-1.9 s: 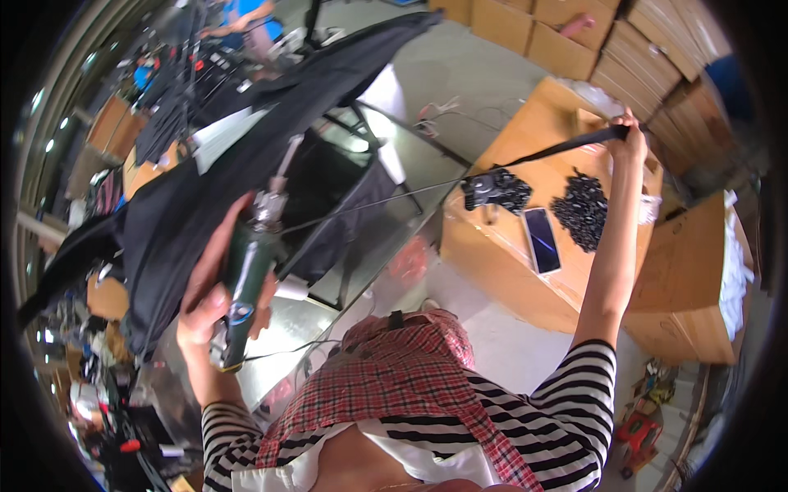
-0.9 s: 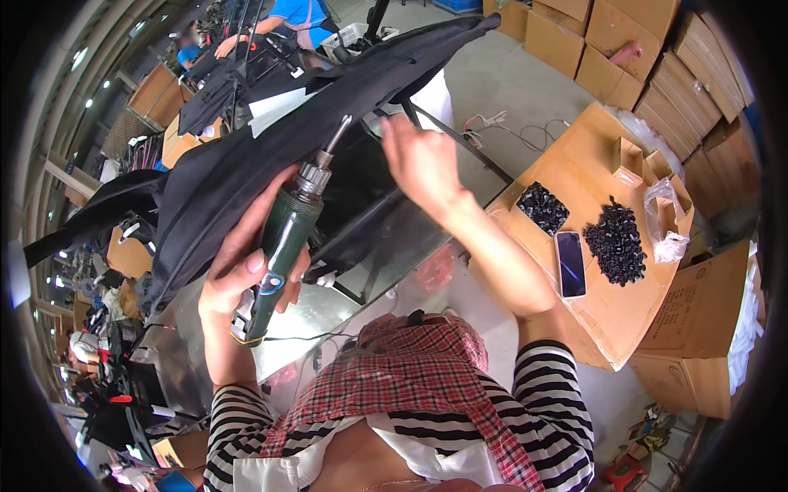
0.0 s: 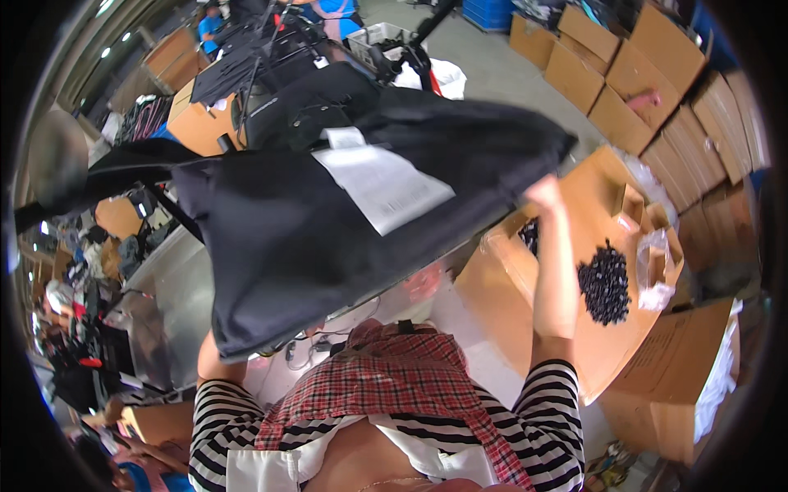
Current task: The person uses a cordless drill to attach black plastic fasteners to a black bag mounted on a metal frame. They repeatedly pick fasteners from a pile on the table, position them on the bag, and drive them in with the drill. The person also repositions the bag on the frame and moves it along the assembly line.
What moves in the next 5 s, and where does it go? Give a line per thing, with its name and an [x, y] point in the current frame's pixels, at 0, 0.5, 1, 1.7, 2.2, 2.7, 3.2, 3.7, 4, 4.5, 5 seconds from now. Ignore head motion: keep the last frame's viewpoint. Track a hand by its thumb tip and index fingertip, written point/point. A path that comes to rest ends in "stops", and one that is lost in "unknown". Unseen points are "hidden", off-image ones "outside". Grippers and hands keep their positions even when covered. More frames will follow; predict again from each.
green electric drill: [297, 335] [318, 389] [292, 397] [305, 317] [306, 286] [303, 314] [309, 338] [353, 335] [359, 352] [356, 340] [252, 325]
black fabric stroller on metal frame: [339, 191] [354, 188] [188, 278] [121, 325] stops
black fabric stroller on metal frame: [259, 55] [259, 55] [259, 55] [259, 55] [259, 65] [251, 96] [305, 132] [314, 141] stops
left hand: [324, 298]/[337, 239] [336, 352]/[339, 333] [283, 364]/[294, 350] [306, 298]/[314, 298] [308, 270]/[316, 276] [308, 303]/[315, 294] [316, 342]/[320, 320] [357, 339]/[358, 323] [377, 346]/[384, 335] [362, 323]/[365, 304] [263, 356]/[241, 279]
right hand: [503, 159]/[504, 137] [440, 123]/[434, 130] [221, 219]/[225, 231] [340, 79]/[348, 79] [315, 25]/[316, 36] [251, 124]/[265, 131] [315, 244]/[342, 233] [550, 216]/[550, 210] [547, 220]/[550, 223] [498, 182]/[497, 171] [273, 215]/[266, 204]

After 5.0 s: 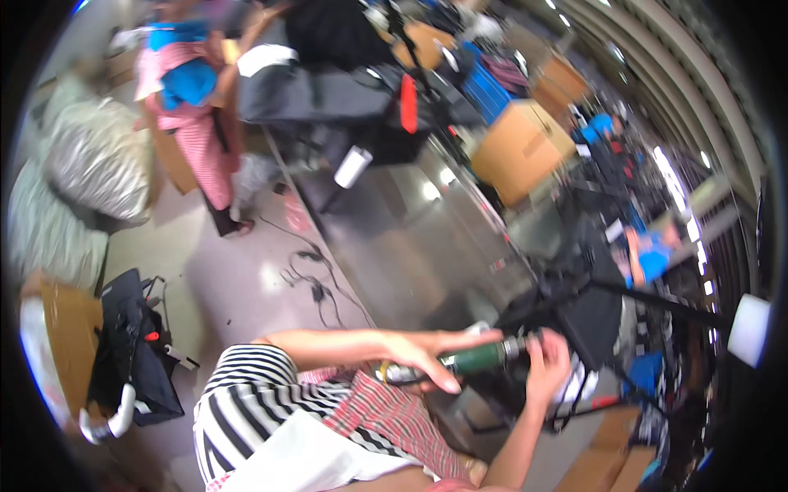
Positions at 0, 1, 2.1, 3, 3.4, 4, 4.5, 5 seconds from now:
green electric drill: [465, 360] [465, 303] [488, 256] [524, 278] [512, 289] [503, 338] [502, 327] [497, 308]
black fabric stroller on metal frame: [560, 320] [560, 320] [570, 306] [576, 301] [613, 299] [541, 373] [567, 367] [569, 375]
small black screw: [538, 335] [538, 288] [544, 247] [560, 232] [568, 224] [590, 259] [589, 253] [616, 274]
left hand: [455, 391]/[494, 334] [446, 311]/[488, 297] [464, 249]/[504, 260] [524, 292]/[541, 264] [520, 305]/[531, 258] [503, 372]/[534, 287] [499, 363]/[533, 277] [479, 343]/[514, 260]
right hand: [532, 340]/[539, 332] [536, 294]/[546, 282] [565, 345]/[566, 340] [566, 253]/[570, 253] [634, 256]/[640, 246] [500, 444]/[533, 410] [662, 356]/[662, 346] [687, 323]/[692, 311]

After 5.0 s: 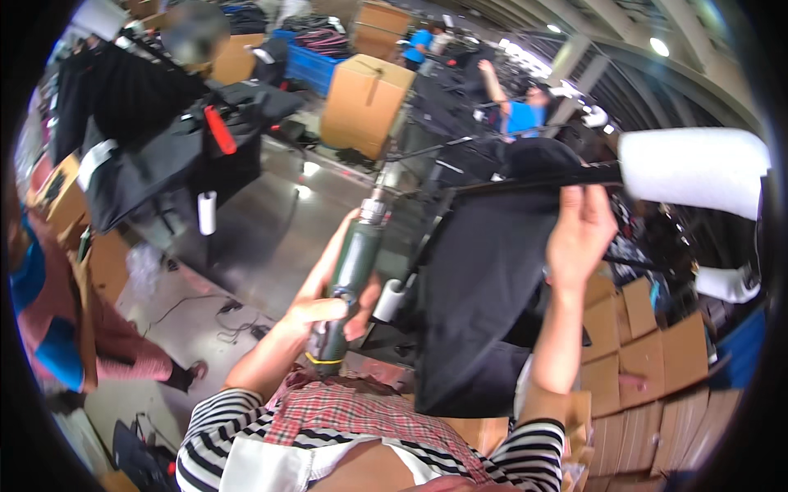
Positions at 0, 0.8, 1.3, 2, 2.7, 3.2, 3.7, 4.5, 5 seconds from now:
green electric drill: [353, 271] [413, 290] [455, 297] [458, 322] [448, 373] [459, 382] [466, 373] [416, 300] [358, 249]
black fabric stroller on metal frame: [486, 283] [501, 280] [506, 307] [517, 302] [480, 305] stops
small black screw: [443, 181] [505, 188] [552, 202] hidden hidden hidden hidden hidden hidden
black plastic fastener: hidden hidden hidden hidden hidden [523, 426] [557, 301] [543, 259] [528, 220]
left hand: [345, 311]/[354, 220] [401, 358]/[432, 234] [447, 370]/[476, 241] [430, 395]/[473, 269] [370, 405]/[491, 396] [439, 427]/[476, 337] [448, 438]/[486, 330] [370, 372]/[443, 256] [317, 294]/[393, 206]
right hand: [569, 180]/[570, 166] [547, 182]/[556, 160] [563, 203]/[561, 163] [580, 224]/[590, 186] [515, 429]/[520, 426] [524, 423]/[529, 425] [549, 310]/[561, 295] [498, 338]/[522, 313] [503, 229]/[480, 221]

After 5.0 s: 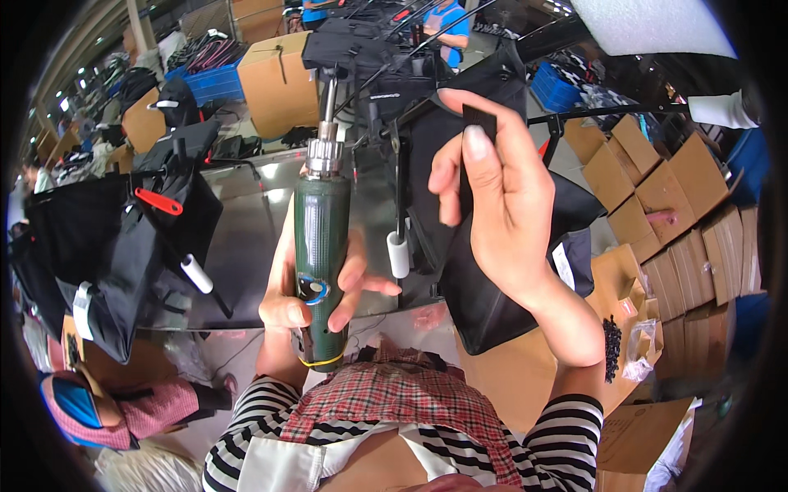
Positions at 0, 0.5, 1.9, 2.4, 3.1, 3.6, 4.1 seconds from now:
green electric drill: [321, 246] [365, 237] [413, 138] [445, 245] [463, 235] [384, 307] [486, 306]
black fabric stroller on metal frame: [480, 221] [487, 202] [487, 203] [490, 209] [500, 215] [495, 199] [464, 189]
left hand: [307, 317]/[336, 179] [366, 287]/[362, 181] [471, 157]/[350, 67] [486, 293]/[415, 182] [497, 271]/[436, 175] [403, 321]/[377, 278] [531, 269]/[513, 259]
right hand: [455, 147]/[427, 148] [470, 85]/[461, 73] [467, 103]/[468, 49] [462, 102]/[445, 79] [463, 103]/[448, 76] [589, 153]/[581, 142] [601, 186]/[576, 186]

